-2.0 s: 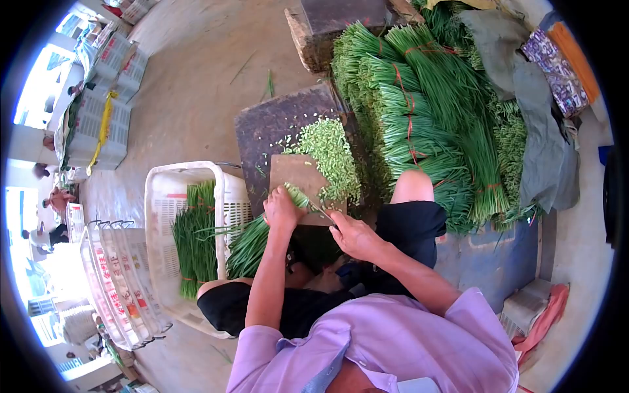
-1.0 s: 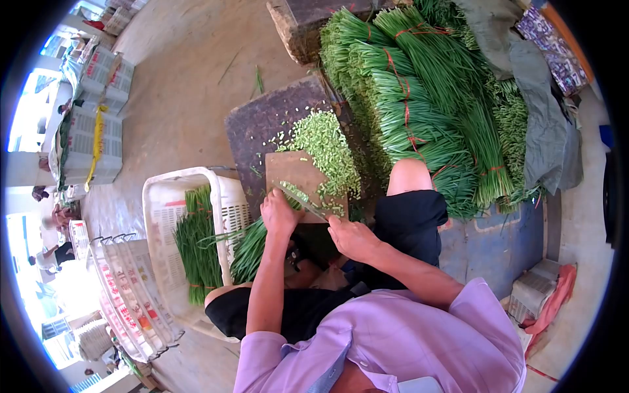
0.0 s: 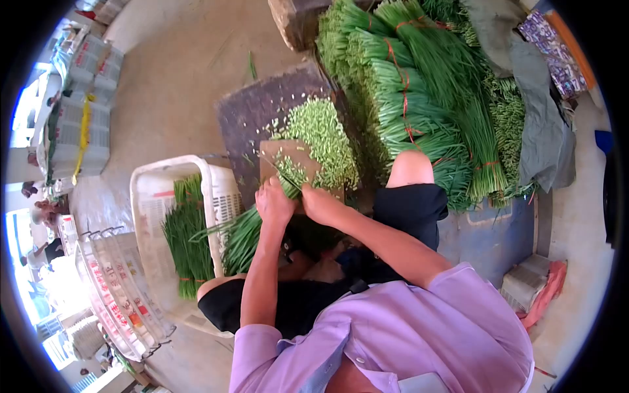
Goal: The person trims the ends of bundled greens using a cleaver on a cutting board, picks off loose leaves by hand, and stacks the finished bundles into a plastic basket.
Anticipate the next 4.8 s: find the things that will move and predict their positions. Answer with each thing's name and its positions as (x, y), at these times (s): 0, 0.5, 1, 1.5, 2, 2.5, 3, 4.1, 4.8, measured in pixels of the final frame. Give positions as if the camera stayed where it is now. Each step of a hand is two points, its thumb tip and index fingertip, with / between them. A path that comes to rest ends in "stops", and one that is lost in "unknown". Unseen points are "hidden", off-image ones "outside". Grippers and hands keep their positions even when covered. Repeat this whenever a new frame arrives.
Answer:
bundle of green chives with red tie: (252, 226) (253, 226) (254, 221) (253, 235) (222, 284) (224, 229) (242, 224) (230, 230) (232, 228)
steel cleaver with black handle: (286, 178) (298, 182) (286, 154) (291, 169) (278, 195) (255, 240) stops
left hand: (293, 199)/(278, 187) (299, 202)/(281, 186) (293, 184)/(283, 174) (293, 205)/(277, 188) (285, 324)/(279, 342) (230, 252)/(240, 220) (243, 236)/(252, 218) (227, 236)/(236, 219) (239, 238)/(242, 220)
right hand: (305, 199)/(306, 196) (320, 198)/(322, 189) (314, 167)/(308, 160) (319, 171)/(318, 154) (258, 235)/(233, 259) (266, 278)/(253, 222) (270, 233)/(270, 231) (308, 214)/(309, 208) (263, 241)/(260, 234)

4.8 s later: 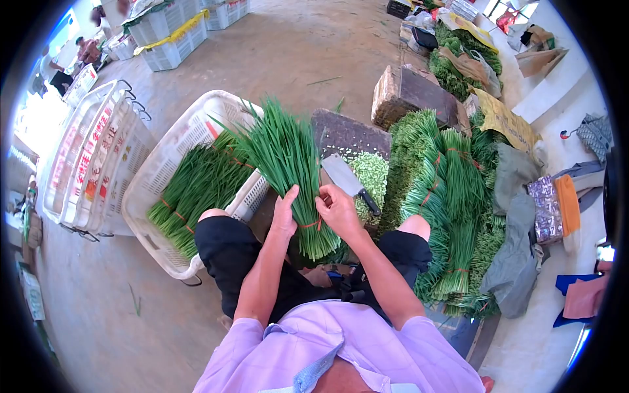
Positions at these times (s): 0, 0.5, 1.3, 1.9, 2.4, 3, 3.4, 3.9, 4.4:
bundle of green chives with red tie: (293, 177) (293, 176) (272, 181) (303, 175) (312, 178) (320, 184) stops
left hand: (296, 186)/(302, 179) (298, 188)/(303, 180) (274, 180)/(286, 176) (301, 189)/(309, 182) (306, 193)/(314, 188) (303, 190)/(309, 188) (312, 194)/(315, 190) (307, 192)/(310, 187) (315, 201)/(313, 191)
right hand: (318, 199)/(320, 192) (316, 202)/(319, 196) (312, 284)/(307, 281) (336, 180)/(337, 177) (338, 173)/(336, 174) (337, 195)/(340, 181) (325, 198)/(339, 177) (330, 197)/(334, 182) (328, 196)/(340, 180)

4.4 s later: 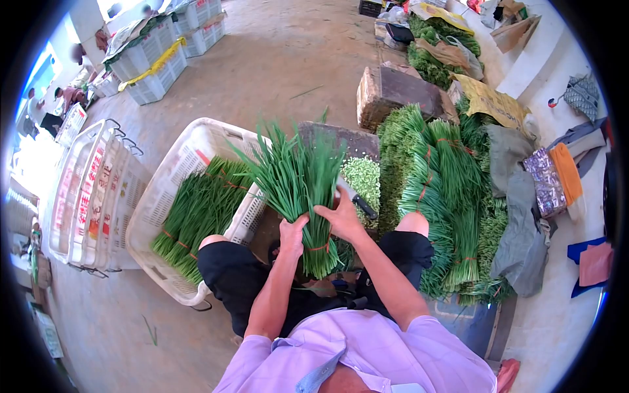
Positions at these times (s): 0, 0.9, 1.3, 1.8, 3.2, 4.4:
bundle of green chives with red tie: (309, 196) (309, 197) (313, 197) (315, 197) (328, 197) (334, 199)
left hand: (308, 214)/(305, 205) (315, 219)/(312, 210) (317, 221)/(315, 211) (320, 224)/(316, 215) (323, 227)/(320, 218) (326, 229)/(323, 219)
right hand: (319, 207)/(330, 190) (315, 199)/(318, 192) (324, 185)/(323, 178) (341, 167)/(338, 172) (368, 109)/(367, 114) (376, 117)/(379, 131)

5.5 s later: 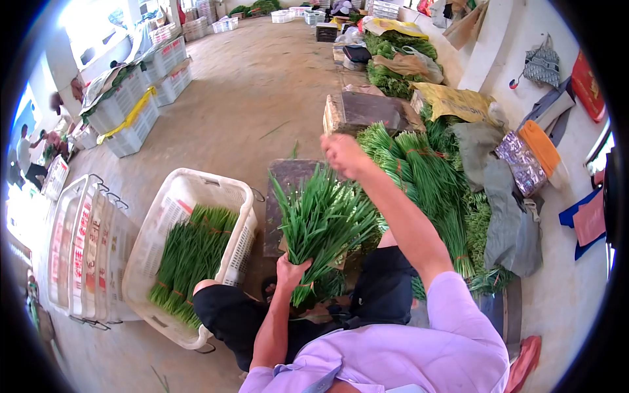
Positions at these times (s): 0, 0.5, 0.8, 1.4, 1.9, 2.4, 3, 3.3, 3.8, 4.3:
bundle of green chives with red tie: (314, 232) (323, 233) (322, 236) (289, 232) (289, 231) (281, 235) (290, 235) (281, 236) (285, 235) (288, 235)
left hand: (308, 260)/(305, 252) (312, 260)/(307, 250) (313, 260)/(306, 251) (288, 245)/(288, 239) (281, 245)/(279, 239) (268, 242)/(277, 233) (283, 246)/(284, 239) (273, 245)/(274, 239) (281, 247)/(281, 239) (284, 247)/(286, 241)
right hand: (322, 138)/(323, 147) (326, 161)/(322, 164) (306, 192)/(311, 189) (342, 268)/(332, 248) (303, 235)/(302, 228) (302, 256)/(302, 238) (294, 249)/(305, 228) (292, 248)/(299, 227) (299, 224)/(298, 219) (298, 224)/(298, 222)

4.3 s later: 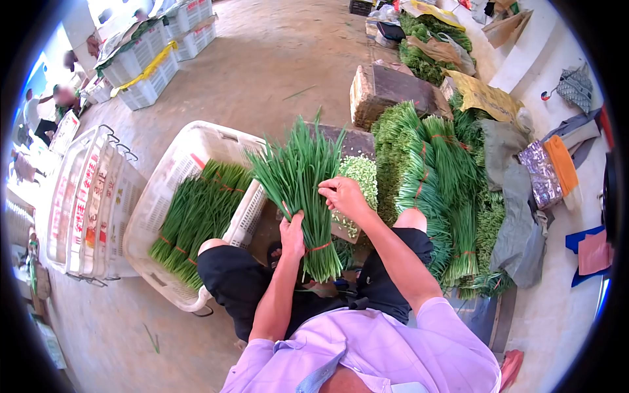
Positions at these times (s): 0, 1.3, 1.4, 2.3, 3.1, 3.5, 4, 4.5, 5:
bundle of green chives with red tie: (306, 200) (310, 200) (311, 201) (312, 195) (315, 198) stops
right hand: (320, 190)/(319, 188) (306, 176)/(310, 183) (309, 178)/(314, 184) (317, 144)/(317, 147) (330, 150)/(332, 146) (328, 117)/(328, 118) (291, 120)/(297, 122) (321, 90)/(319, 97) (301, 139)/(302, 142)

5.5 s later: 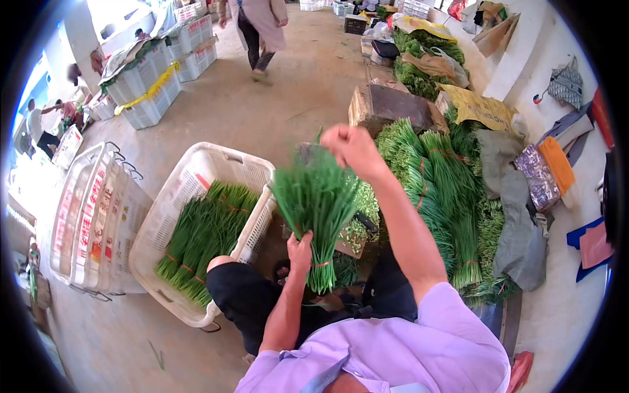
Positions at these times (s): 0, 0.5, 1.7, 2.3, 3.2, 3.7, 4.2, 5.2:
bundle of green chives with red tie: (318, 216) (309, 219) (315, 220) (315, 219) (312, 216) (313, 217) (316, 220) (292, 220)
left hand: (309, 231)/(310, 227) (295, 226)/(307, 220) (298, 230)/(295, 222) (305, 231)/(301, 223) (311, 233)/(308, 226) (311, 233)/(309, 226) (312, 234)/(309, 227) (297, 236)/(295, 232)
right hand: (325, 142)/(324, 145) (319, 229)/(319, 216) (324, 229)/(328, 216) (325, 228)/(328, 214) (311, 216)/(310, 207) (338, 197)/(334, 201) (322, 213)/(322, 213) (315, 230)/(314, 232)

